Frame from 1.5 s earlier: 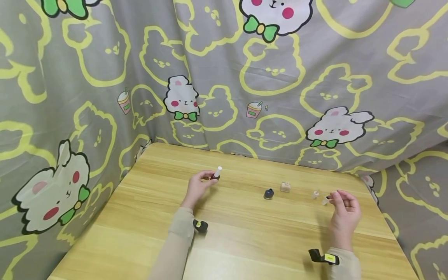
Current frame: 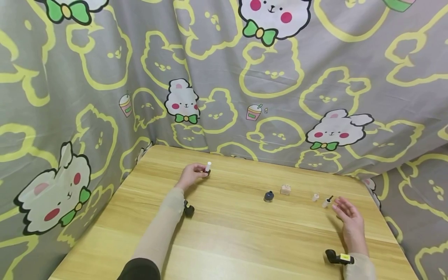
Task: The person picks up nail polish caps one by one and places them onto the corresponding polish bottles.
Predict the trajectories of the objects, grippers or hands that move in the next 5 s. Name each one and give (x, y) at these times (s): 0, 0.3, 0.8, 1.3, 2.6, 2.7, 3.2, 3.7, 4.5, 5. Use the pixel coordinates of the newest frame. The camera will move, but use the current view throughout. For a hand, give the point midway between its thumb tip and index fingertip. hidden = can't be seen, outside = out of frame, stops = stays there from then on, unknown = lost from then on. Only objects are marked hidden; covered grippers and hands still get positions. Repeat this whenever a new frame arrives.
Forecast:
white cap with dark brush: (327, 203) (327, 203) (327, 203) (327, 202) (327, 203) (327, 203) (330, 206) (328, 203) (318, 199) (311, 195)
left hand: (206, 173) (207, 171) (205, 172) (205, 171) (204, 180) (207, 180) (224, 179) (247, 182) (270, 194) (272, 196)
right hand: (338, 202) (335, 202) (332, 202) (328, 203) (328, 202) (328, 203) (330, 205) (327, 204) (319, 200) (312, 196)

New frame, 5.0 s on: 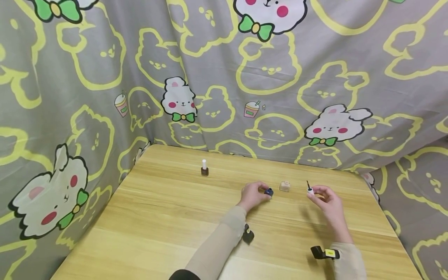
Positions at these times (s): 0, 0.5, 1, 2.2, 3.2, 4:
dark blue nail polish bottle: (269, 193) (267, 193) (262, 191) (260, 194) (262, 197) (261, 198)
white cap with dark brush: (310, 191) (303, 189) (295, 190) (284, 193) (279, 195) (273, 196)
right hand: (311, 193) (304, 190) (295, 190) (282, 193) (276, 198) (271, 196)

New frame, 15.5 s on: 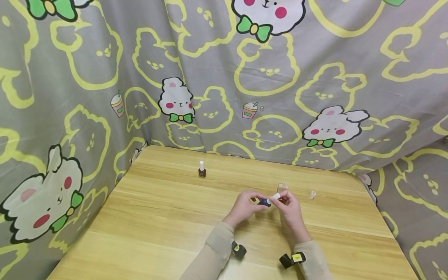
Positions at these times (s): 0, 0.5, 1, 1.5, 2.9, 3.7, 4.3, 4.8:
dark blue nail polish bottle: (264, 202) (264, 202) (263, 201) (253, 193) (224, 177) stops
white cap with dark brush: (274, 198) (274, 198) (273, 196) (262, 189) (228, 171) stops
left hand: (269, 205) (270, 204) (269, 203) (258, 195) (226, 178) stops
right hand: (275, 200) (274, 199) (274, 197) (289, 192) (335, 194) (335, 199) (330, 197) (327, 197)

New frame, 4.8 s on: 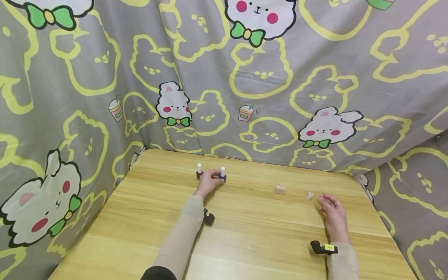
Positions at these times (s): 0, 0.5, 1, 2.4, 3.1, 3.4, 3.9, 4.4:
left hand: (223, 177) (222, 177) (220, 181) (237, 189) (253, 191) (259, 191) (268, 189) (274, 188)
right hand: (323, 197) (320, 197) (317, 197) stops

